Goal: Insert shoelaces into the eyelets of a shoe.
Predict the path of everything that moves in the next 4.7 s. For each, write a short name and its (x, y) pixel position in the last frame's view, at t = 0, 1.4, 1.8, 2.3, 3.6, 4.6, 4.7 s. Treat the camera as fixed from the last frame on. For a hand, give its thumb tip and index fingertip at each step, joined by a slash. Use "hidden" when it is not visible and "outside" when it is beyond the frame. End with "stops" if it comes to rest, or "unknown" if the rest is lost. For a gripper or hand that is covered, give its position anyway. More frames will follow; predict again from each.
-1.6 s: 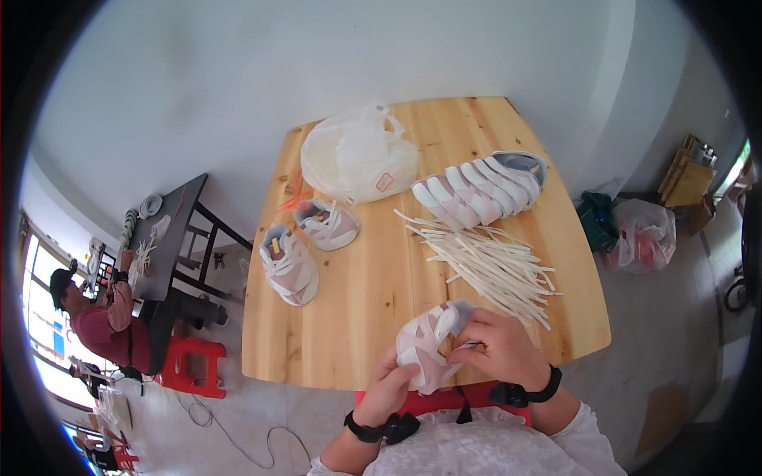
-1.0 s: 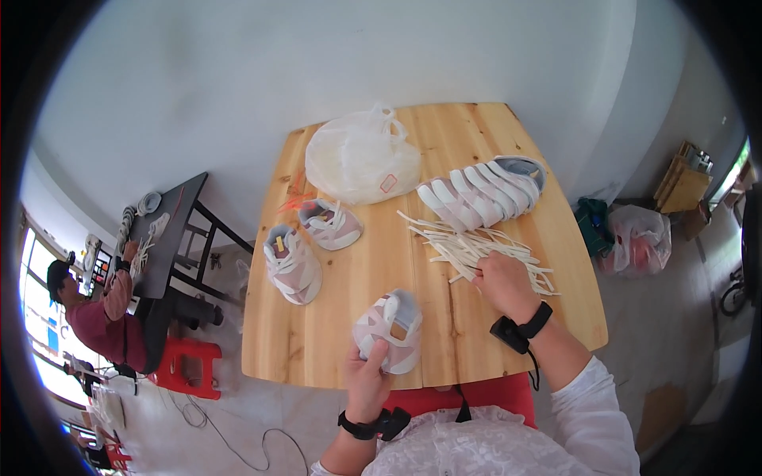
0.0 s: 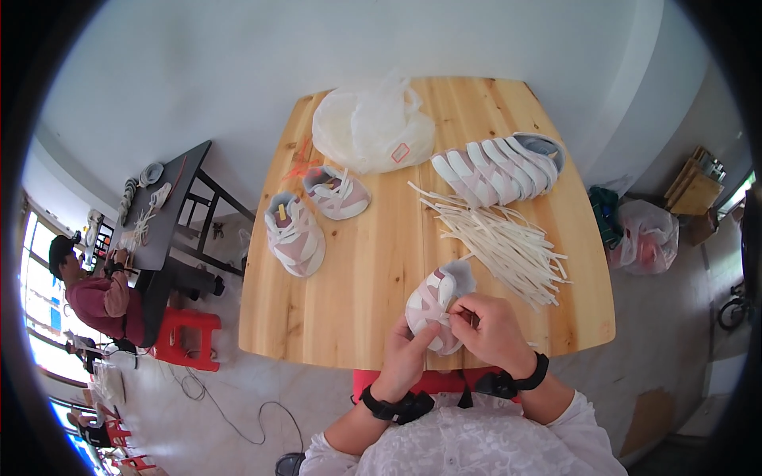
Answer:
white and pink shoe upper: (438, 305) (382, 325) (335, 326) (361, 343) (353, 335) (380, 342) (378, 340)
white shoelace: (446, 314) (429, 334) (383, 313) (407, 322) (398, 343) (421, 336) (424, 327)
left hand: (434, 326)/(432, 302) (379, 340)/(378, 323) (324, 346)/(323, 320) (339, 361)/(346, 347) (333, 355)/(339, 338) (358, 353)/(366, 335) (355, 349)/(363, 330)
right hand: (454, 319)/(458, 318) (497, 351)/(500, 351) (538, 380)/(535, 387) (511, 414)/(510, 412) (476, 415)/(476, 414) (504, 420)/(506, 420) (513, 428)/(514, 428)

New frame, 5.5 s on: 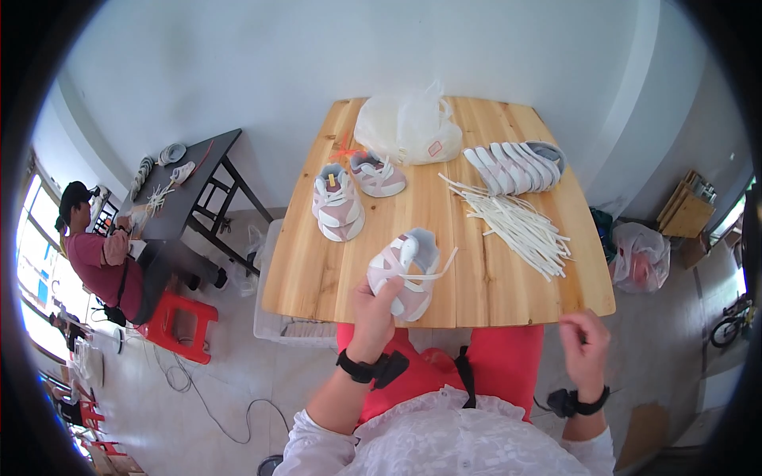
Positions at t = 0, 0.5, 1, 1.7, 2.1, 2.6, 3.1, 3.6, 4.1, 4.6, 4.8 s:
white and pink shoe upper: (404, 273) (426, 276) (430, 275) (425, 277) (425, 277) (427, 277) (430, 268) (430, 263) (432, 263) (440, 259) (413, 263)
white shoelace: (432, 276) (438, 278) (441, 281) (451, 278) (452, 276) (453, 277) (458, 253) (468, 263) (475, 259) (480, 261) (450, 276)
green-handled lacing awl: hidden hidden hidden (468, 277) (443, 283) (442, 283) (440, 283) hidden hidden hidden (462, 283)
left hand: (397, 279)/(394, 261) (425, 286)/(423, 271) (433, 292)/(427, 276) (422, 287)/(419, 276) (421, 287)/(418, 276) (424, 289)/(420, 278) (428, 284)/(429, 273) (426, 286)/(430, 271) (430, 284)/(431, 267) (437, 282)/(439, 269) (413, 277)/(415, 261)
right hand: (566, 325)/(566, 320) (445, 277)/(449, 271) (445, 279)/(450, 277) (467, 286)/(464, 270) (454, 292)/(453, 281) (453, 295)/(454, 288) (447, 296)/(447, 292) (443, 297)/(444, 293) (443, 289)/(447, 284) (450, 292)/(453, 287) (468, 290)/(472, 281)

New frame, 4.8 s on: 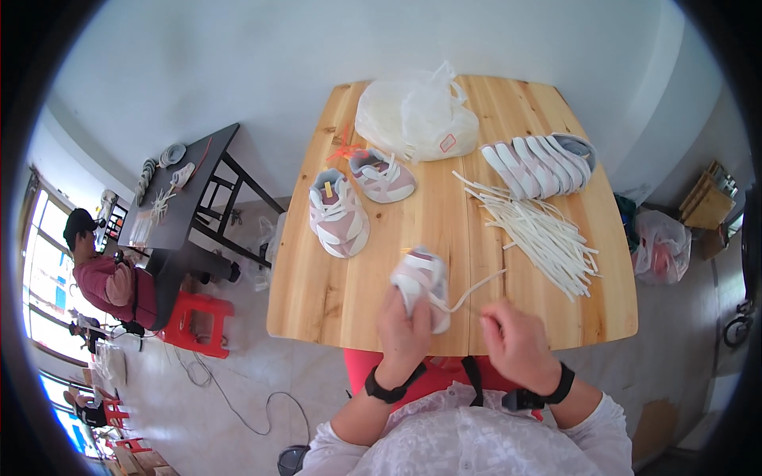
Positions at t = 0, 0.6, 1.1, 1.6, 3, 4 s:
white and pink shoe upper: (421, 286) (447, 324) (450, 315) (443, 316) (432, 303) (431, 299)
white shoelace: (462, 300) (464, 344) (462, 346) (469, 335) (447, 321) (444, 319)
green-handled lacing awl: (475, 312) (472, 314) (502, 299) (469, 306) (485, 305) (457, 293)
left hand: (421, 301)/(423, 283) (448, 325)/(449, 301) (441, 316)/(446, 304) (441, 317)/(440, 292) (435, 320)/(430, 293) (440, 321)/(437, 301)
right hand: (481, 319)/(486, 311) (463, 326)/(457, 313) (502, 295)/(504, 287) (460, 316)/(458, 305) (471, 321)/(471, 324) (451, 308)/(453, 302)

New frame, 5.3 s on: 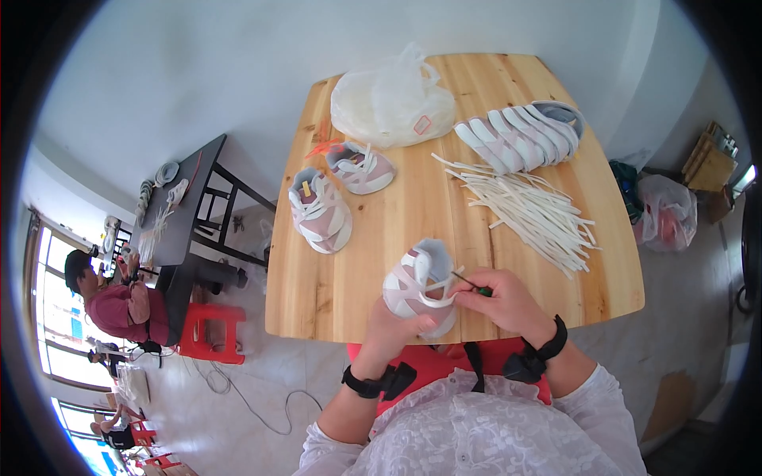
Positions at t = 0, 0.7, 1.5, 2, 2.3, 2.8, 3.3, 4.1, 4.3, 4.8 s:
white shoelace: (435, 302) (423, 297) (420, 299) (423, 298) (426, 298) (418, 288) (420, 294) (426, 300) (435, 299) (445, 317)
green-handled lacing awl: (474, 286) (457, 283) (454, 284) (459, 285) (460, 286) (454, 295) (449, 293) (457, 297) stops
left hand: (427, 305)/(423, 280) (434, 303)/(430, 270) (440, 303)/(431, 271) (440, 299)/(433, 272) (446, 297)/(436, 275) (435, 292)/(425, 277) (442, 296)/(428, 278) (442, 298)/(430, 280) (446, 300)/(438, 278) (447, 303)/(445, 289)
right hand: (461, 298)/(459, 292) (446, 294)/(441, 287) (439, 297)/(434, 287) (441, 294)/(440, 285) (443, 289)/(442, 282) (464, 302)/(464, 297) (462, 301)/(465, 300) (468, 303)/(470, 301) (469, 304)/(472, 303) (469, 311)/(472, 308)

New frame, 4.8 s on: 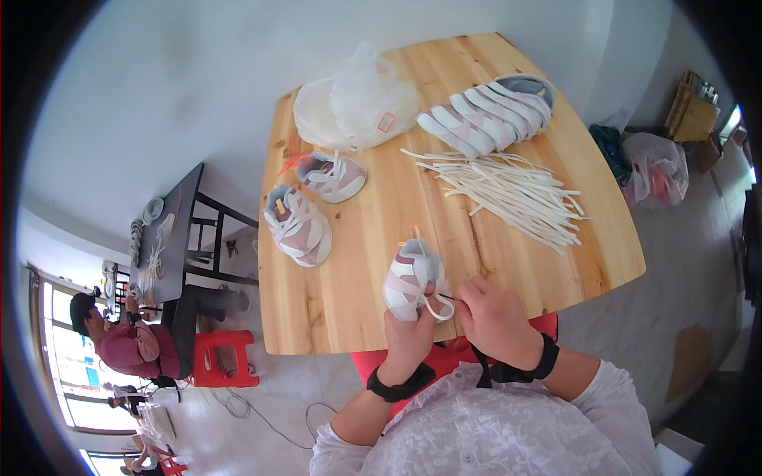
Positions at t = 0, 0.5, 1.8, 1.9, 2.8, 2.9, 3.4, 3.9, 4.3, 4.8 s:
white and pink shoe upper: (413, 280) (413, 279) (413, 273) (413, 272) (416, 272) (414, 271) (412, 286) (423, 299) (423, 297) (406, 291)
white shoelace: (437, 314) (437, 313) (428, 302) (428, 301) (433, 296) (434, 298) (441, 324) (443, 335) (446, 325) (418, 310)
green-handled lacing awl: (449, 297) (448, 293) (446, 287) (446, 286) (460, 287) (462, 287) (472, 288) hidden hidden hidden
left hand: (437, 300)/(433, 285) (434, 293)/(430, 282) (436, 288)/(423, 272) (435, 287)/(424, 272) (438, 287)/(431, 275) (437, 288)/(430, 276) (444, 314)/(434, 292) (446, 318)/(438, 290) (451, 319)/(439, 286) (437, 321)/(421, 292)
right hand: (460, 305)/(462, 301) (458, 306)/(461, 301) (459, 294)/(468, 292) (459, 294)/(469, 293) (448, 291)/(455, 298) (456, 295)/(466, 298) (458, 296)/(459, 281) (456, 300)/(449, 289) (454, 300)/(453, 290) (462, 256)/(466, 247)

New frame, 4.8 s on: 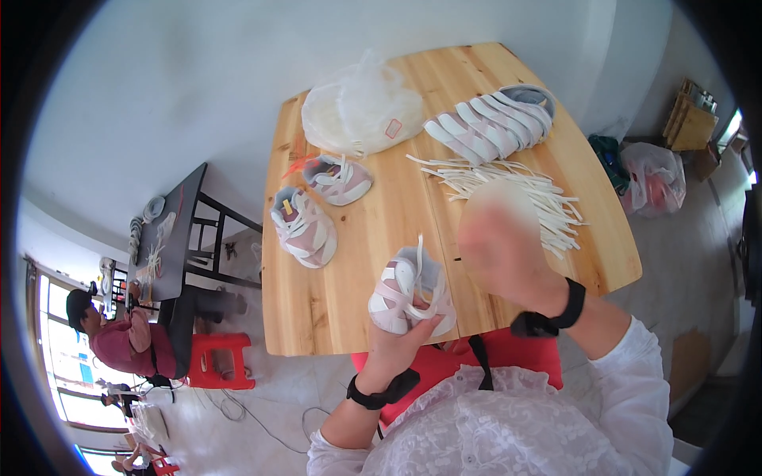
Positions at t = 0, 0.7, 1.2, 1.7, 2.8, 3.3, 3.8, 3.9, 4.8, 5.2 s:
white and pink shoe upper: (411, 292) (418, 291) (421, 296) (408, 293) (401, 299) (396, 301) (404, 302) stops
white shoelace: (423, 311) (431, 314) (433, 308) (421, 305) (418, 309) (411, 305) (416, 314) (416, 311) (410, 301) (410, 300)
green-handled lacing awl: hidden (453, 298) (451, 293) (453, 310) (444, 319) (451, 302) (427, 298) (426, 290) (452, 298) (450, 290)
left hand: (441, 321)/(426, 293) (444, 316)/(434, 294) (456, 322)/(444, 292) (439, 323)/(420, 282) (404, 310)/(406, 295) (400, 327)/(394, 293) (406, 321)/(403, 292) (406, 316)/(403, 290) (400, 307)/(394, 282) (397, 305)/(392, 281)
right hand: (467, 258)/(471, 249) (445, 307)/(443, 298) (447, 285)/(444, 277) (441, 305)/(441, 294) (431, 323)/(436, 310) (434, 301)/(431, 267) (432, 298)/(426, 289) (430, 297)/(426, 291) (444, 303)/(447, 292) (441, 299)/(449, 286)

